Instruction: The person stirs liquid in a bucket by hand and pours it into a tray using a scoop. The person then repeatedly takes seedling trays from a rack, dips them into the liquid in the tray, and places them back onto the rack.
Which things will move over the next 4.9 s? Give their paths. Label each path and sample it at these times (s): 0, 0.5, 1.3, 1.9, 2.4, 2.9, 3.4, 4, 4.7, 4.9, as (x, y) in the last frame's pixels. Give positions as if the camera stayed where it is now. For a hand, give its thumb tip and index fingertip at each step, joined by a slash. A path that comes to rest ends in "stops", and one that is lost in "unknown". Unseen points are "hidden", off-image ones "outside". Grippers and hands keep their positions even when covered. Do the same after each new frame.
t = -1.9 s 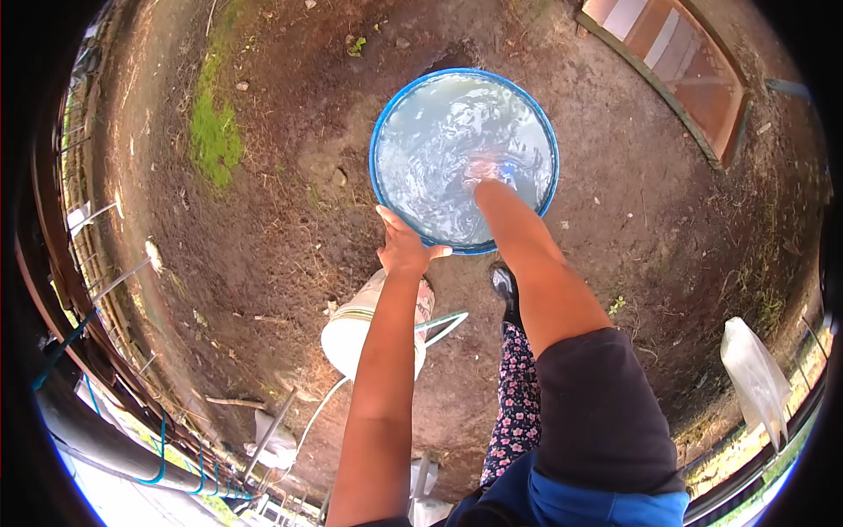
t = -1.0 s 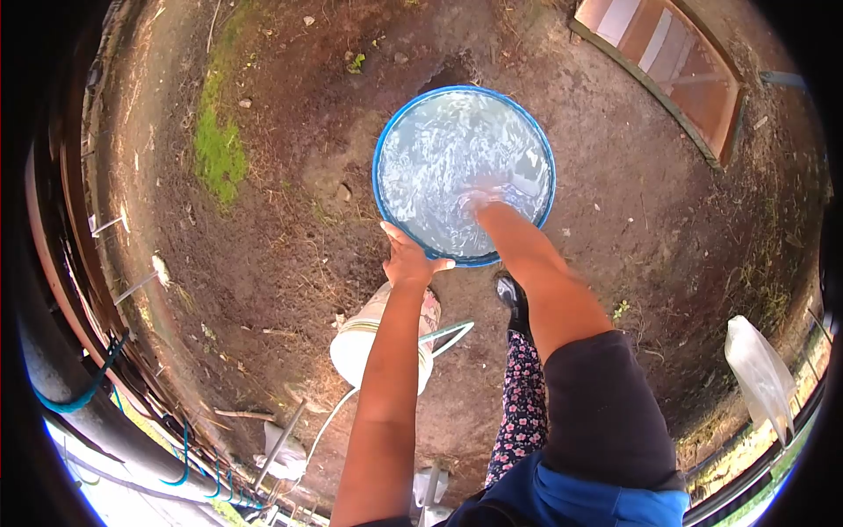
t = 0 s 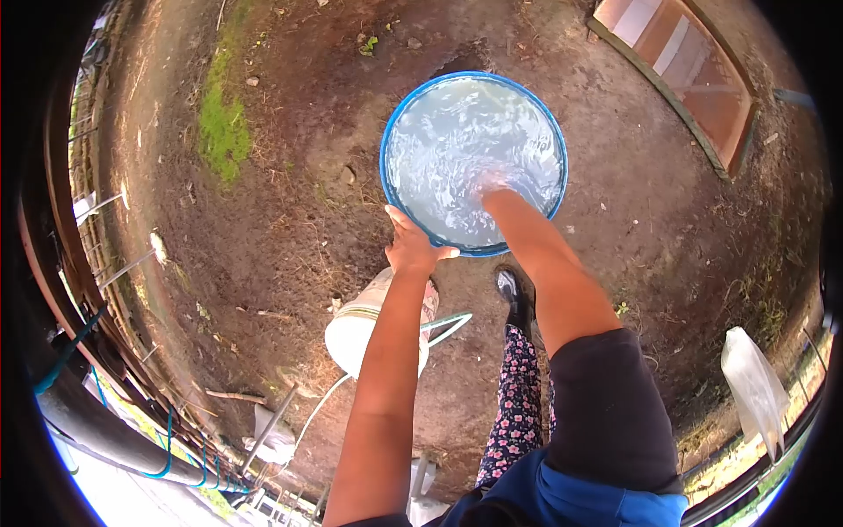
blue plastic scoop: hidden hidden hidden hidden hidden (514, 190) (532, 185) (520, 182) hidden hidden

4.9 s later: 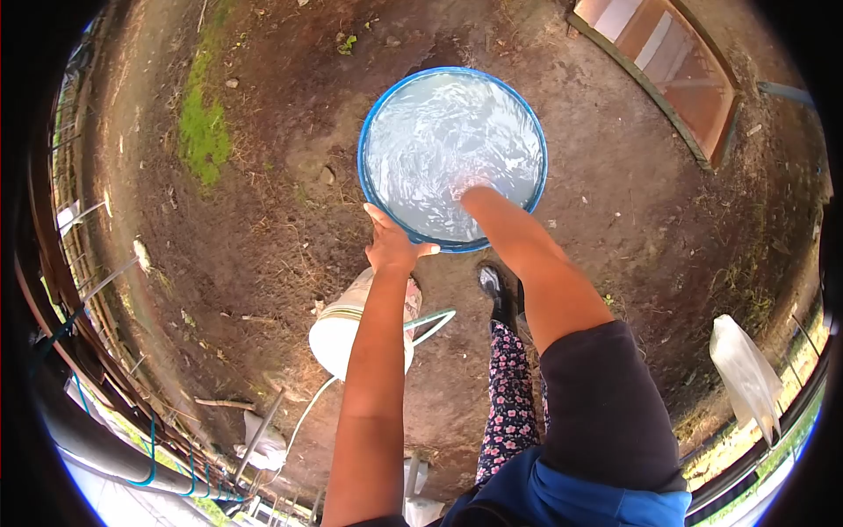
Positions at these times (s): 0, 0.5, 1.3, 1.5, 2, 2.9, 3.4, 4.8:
blue plastic scoop: hidden hidden hidden hidden hidden (484, 189) (464, 167) (531, 83)
right hand: (447, 190)/(453, 177) (472, 185)/(472, 171) unknown

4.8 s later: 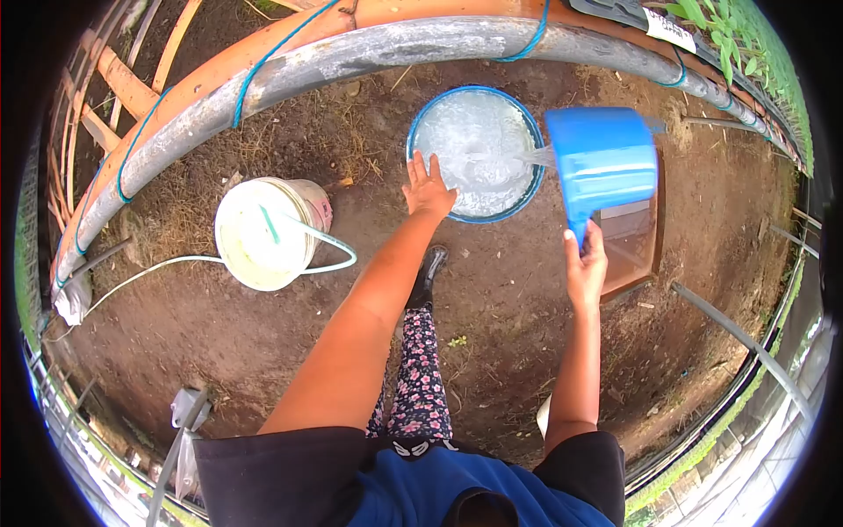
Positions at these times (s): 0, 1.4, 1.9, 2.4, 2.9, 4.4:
blue plastic scoop: (599, 161) (488, 202) (466, 198) (487, 198) hidden (483, 201)
left hand: (453, 192)/(426, 156) (450, 151)/(399, 142) unknown
right hand: (569, 233)/(580, 221) (467, 189)/(467, 186) (442, 175)/(443, 170) (459, 183)/(460, 174) (442, 171)/(446, 163) (456, 190)/(465, 190)

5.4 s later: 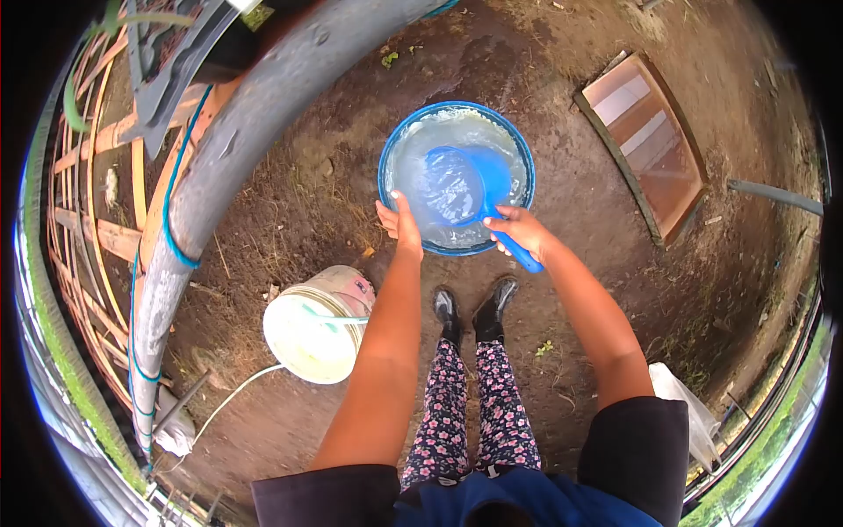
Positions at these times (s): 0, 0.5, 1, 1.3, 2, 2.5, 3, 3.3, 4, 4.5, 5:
blue plastic scoop: (468, 184) (538, 150) (519, 150) (473, 158) (443, 189) (519, 181) (681, 165) (683, 164) (677, 188) (710, 196) (647, 189)
right hand: (486, 221)/(487, 223) (547, 236)/(557, 215) (535, 236)/(547, 210) (496, 220)/(502, 198) (479, 210)/(484, 218) (559, 222)/(537, 229) (689, 202)/(675, 207) (684, 187)/(676, 192) (665, 198)/(668, 208) (684, 210)/(694, 213) (634, 233)/(633, 229)

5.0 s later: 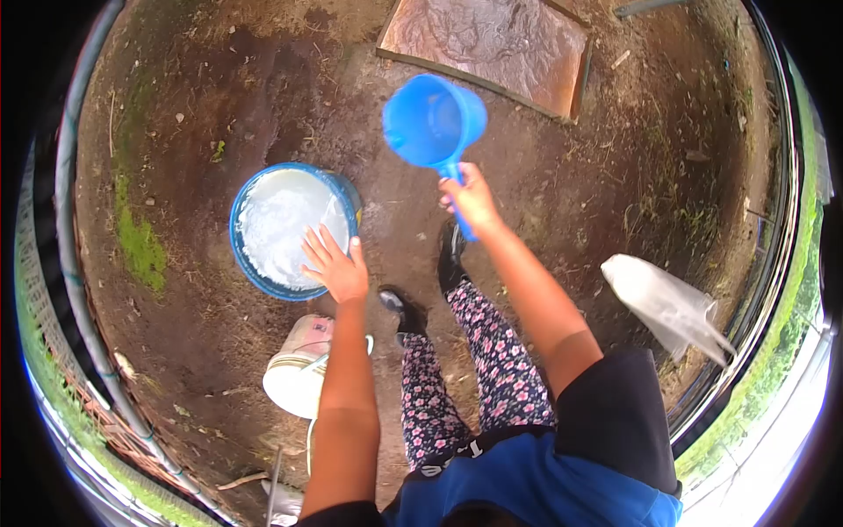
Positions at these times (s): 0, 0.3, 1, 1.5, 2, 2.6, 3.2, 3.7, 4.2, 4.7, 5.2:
blue plastic scoop: (433, 123) (301, 204) (325, 190) (306, 214) (297, 221) (476, 73) (541, 87) (568, 85) (559, 72) (312, 211) (302, 196)
left hand: (355, 239)/(319, 227) (320, 323)/(296, 319) (316, 374)/(298, 368) unknown
right hand: (442, 181)/(447, 173) (338, 296)/(334, 273) (322, 261)/(323, 244) (302, 252)/(317, 260) (318, 256)/(322, 268) (523, 72)/(513, 83) (559, 74)/(569, 84) (561, 79)/(574, 84) (558, 78)/(574, 73) (334, 326)/(336, 313) (266, 386)/(262, 359)

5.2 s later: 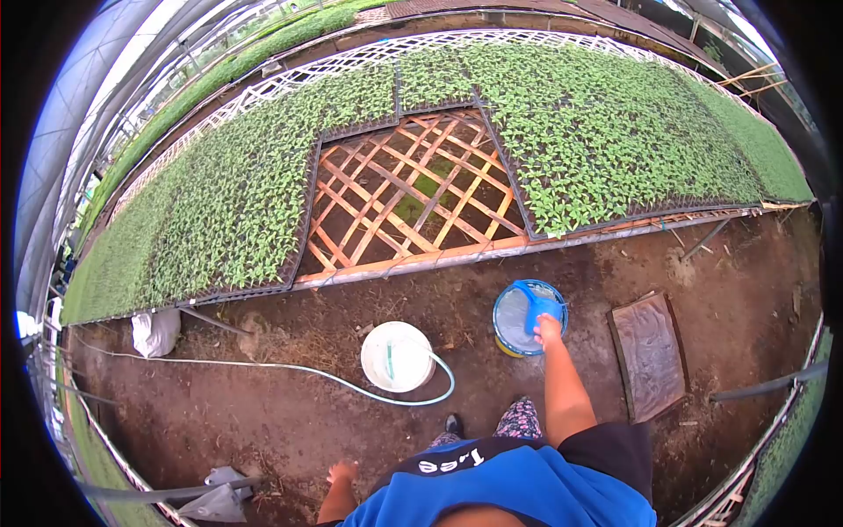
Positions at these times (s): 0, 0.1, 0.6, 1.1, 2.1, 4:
blue plastic scoop: (544, 314) (538, 309) (524, 322) (524, 322) hidden hidden
left hand: (357, 463)/(343, 462) (371, 466)/(361, 467) (407, 334)/(392, 319) (377, 238)/(363, 229) (380, 229)/(368, 224) unknown
right hand: (537, 317)/(540, 314) (537, 329)/(539, 326) (580, 290)/(575, 288) (442, 139)/(440, 142) (432, 82)/(433, 86) unknown

